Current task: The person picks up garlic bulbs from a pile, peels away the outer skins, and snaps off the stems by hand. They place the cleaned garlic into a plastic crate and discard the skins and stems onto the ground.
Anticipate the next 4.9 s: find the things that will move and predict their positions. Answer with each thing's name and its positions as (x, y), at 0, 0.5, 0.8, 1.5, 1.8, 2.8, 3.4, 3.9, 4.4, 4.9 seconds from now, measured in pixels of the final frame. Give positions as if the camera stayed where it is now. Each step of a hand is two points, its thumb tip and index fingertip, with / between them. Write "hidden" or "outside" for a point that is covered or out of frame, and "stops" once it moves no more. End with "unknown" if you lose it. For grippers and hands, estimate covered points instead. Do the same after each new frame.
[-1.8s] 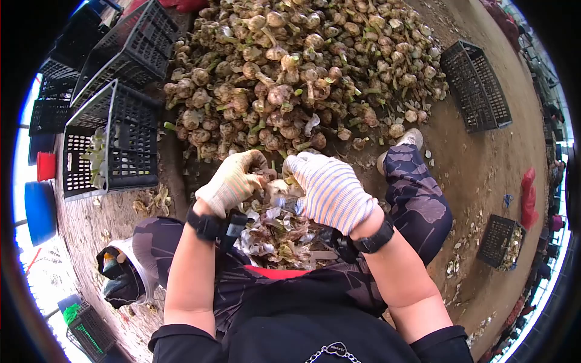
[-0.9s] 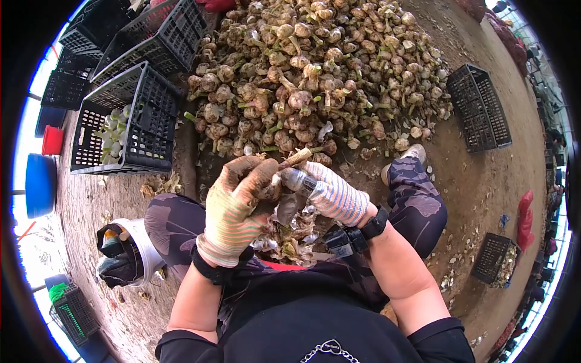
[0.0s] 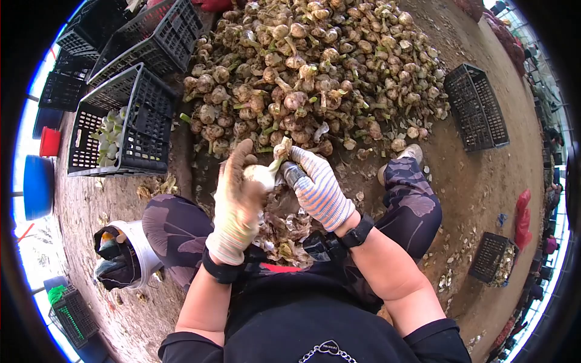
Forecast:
garlic bulb with stem: (259, 179) (265, 188) (237, 189) (261, 207) (243, 197) (247, 176) (204, 173) hidden hidden hidden
garlic bulb with slim green stem: hidden hidden hidden hidden hidden hidden hidden (267, 160) (277, 163) (268, 183)
left hand: (266, 185)/(252, 150) (253, 180)/(264, 164) (205, 188)/(241, 158) (272, 193)/(274, 179) (229, 190)/(241, 171) (233, 186)/(234, 161) (170, 177)/(176, 167) (269, 156)/(267, 153) (278, 165)/(278, 154) (275, 200)/(278, 163)
right hand: (284, 166)/(274, 155) (294, 176)/(288, 156) (278, 200)/(266, 162) (270, 217)/(274, 205) (274, 195)/(268, 184) (269, 184)/(273, 172) (293, 164)/(286, 156) (290, 243)/(281, 225) (309, 167)/(303, 154) (277, 181)/(272, 180)

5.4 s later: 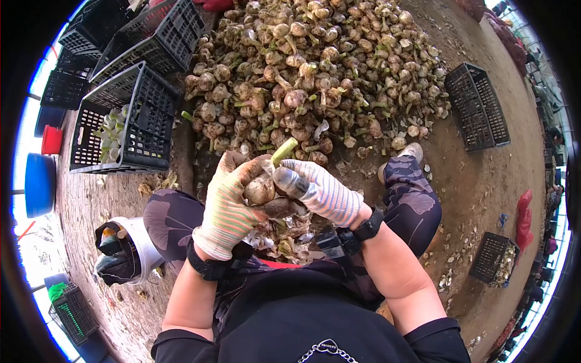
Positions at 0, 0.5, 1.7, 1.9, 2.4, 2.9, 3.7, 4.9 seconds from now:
garlic bulb with slim green stem: (260, 189) (265, 193) (270, 176) (253, 176) (236, 207) (224, 196) (206, 149) hidden
left hand: (280, 205)/(270, 163) (278, 206)/(271, 168) (273, 183)/(252, 141) (248, 169)/(260, 154) (206, 214)/(248, 173) (209, 180)/(237, 164) (190, 158)/(195, 140) (322, 172)/(331, 158)
right hand: (277, 179)/(265, 179) (273, 179)/(266, 182) (285, 173)/(277, 169) (275, 188)/(264, 177) (283, 209)/(270, 199) (258, 208)/(255, 158) (285, 194)/(274, 176) (300, 200)/(295, 191)

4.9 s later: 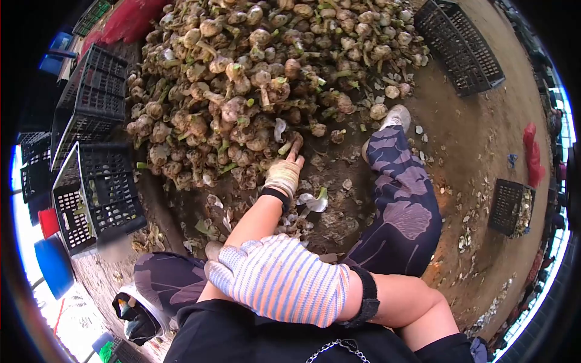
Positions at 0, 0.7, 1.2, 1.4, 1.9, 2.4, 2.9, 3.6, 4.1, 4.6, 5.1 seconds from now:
garlic bulb with long green stem: hidden (179, 222) (196, 277) (200, 265) (178, 272) (193, 272) (199, 288) (189, 244) (160, 252) (172, 300) (168, 271)
left hand: (295, 176)/(301, 156) (189, 244)/(167, 191) (218, 286)/(189, 287) (216, 281)/(184, 285) (163, 294)/(165, 260) (226, 276)/(166, 260) (239, 288)/(159, 262) (219, 272)/(144, 238) (121, 264)/(132, 248) (176, 315)/(188, 277) (142, 269)/(150, 233)
right hand: (236, 286)/(230, 274) (214, 226)/(220, 229) (196, 273)/(211, 261) (219, 252)/(211, 242) (208, 251)/(194, 240) (199, 258)/(188, 241) (206, 268)/(190, 255) (210, 234)/(197, 226) (252, 183)/(235, 153) (214, 304)/(213, 267) (228, 286)/(211, 259)

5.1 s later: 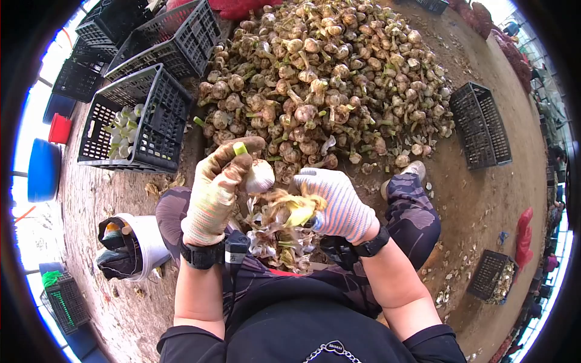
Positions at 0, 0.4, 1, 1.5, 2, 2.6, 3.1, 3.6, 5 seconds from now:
garlic bulb with long green stem: (258, 176) (247, 182) (261, 197) (275, 198) (270, 211) (269, 202) (250, 190) (270, 194) (265, 190)
left hand: (246, 157)/(255, 144) (232, 164)/(246, 151) (265, 184)/(274, 167) (288, 217)/(281, 169) (283, 223)/(278, 182) (281, 213)/(262, 171) (219, 166)/(274, 159) (292, 203)/(260, 159) (254, 175)/(267, 163)
right hand: (294, 214)/(292, 186) (296, 202)/(280, 192) (263, 225)/(279, 189) (289, 186)/(275, 188) (300, 203)/(284, 191) (282, 198)/(269, 185) (291, 198)/(278, 183) (289, 189)/(278, 175) (280, 201)/(290, 181)

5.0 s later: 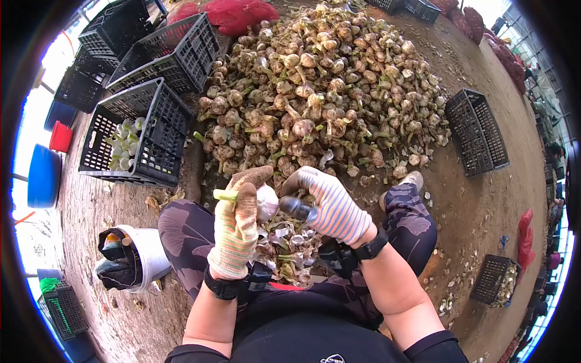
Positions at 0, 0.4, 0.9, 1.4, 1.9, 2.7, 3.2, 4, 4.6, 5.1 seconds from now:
garlic bulb with long green stem: (264, 201) (274, 218) (252, 215) (268, 199) (259, 195) (263, 209) (212, 168) hidden hidden hidden
garlic bulb with thick green stem: (328, 176) (328, 176) (328, 176) (328, 176) (328, 176) (328, 176) (328, 176) (330, 179) (357, 218) (346, 200)
left hand: (253, 187)/(266, 176) (290, 206)/(291, 195) (220, 192)/(263, 181) (261, 199)/(267, 172) (239, 205)/(253, 168) (245, 212)/(255, 173) (183, 173)/(209, 161) (310, 180)/(314, 169) (300, 191)/(306, 154) (328, 229)/(305, 165)
right hand: (279, 213)/(288, 193) (288, 231)/(289, 222) (282, 228)/(272, 190) (309, 177)/(297, 174) (306, 183)/(308, 161) (294, 183)/(283, 168) (299, 190)/(291, 185) (299, 179)/(304, 179) (332, 184)/(329, 184) (340, 184)/(324, 172)

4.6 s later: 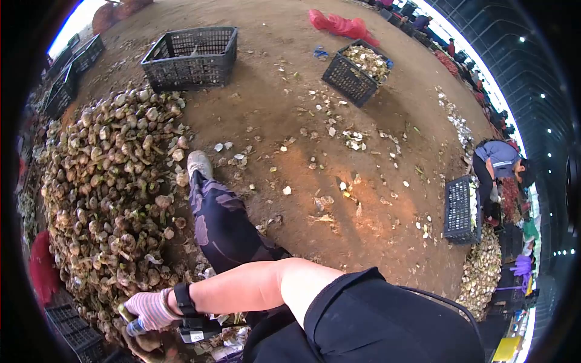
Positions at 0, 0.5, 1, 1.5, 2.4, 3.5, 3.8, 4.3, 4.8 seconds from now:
garlic bulb with thick green stem: (147, 339) (133, 358) (142, 349) (138, 362) (132, 349) outside outside hidden hidden
large brownish garlic bulb: hidden hidden hidden hidden hidden hidden hidden (115, 277) (107, 324)
left hand: (149, 335)/(122, 328) (153, 362)/(127, 336) (162, 340)/(120, 336) outside/(127, 338) (124, 359)/(117, 334) outside/(123, 357) outside (131, 285)/(119, 263) (117, 337)/(98, 322)
right hand: (133, 334)/(137, 326) (131, 332)/(127, 334) (127, 339)/(130, 340) (138, 336)/(134, 340) (149, 324)/(134, 324) (178, 362)/outside (206, 328)/(199, 324) (177, 333)/(160, 331) (123, 314)/(120, 312)

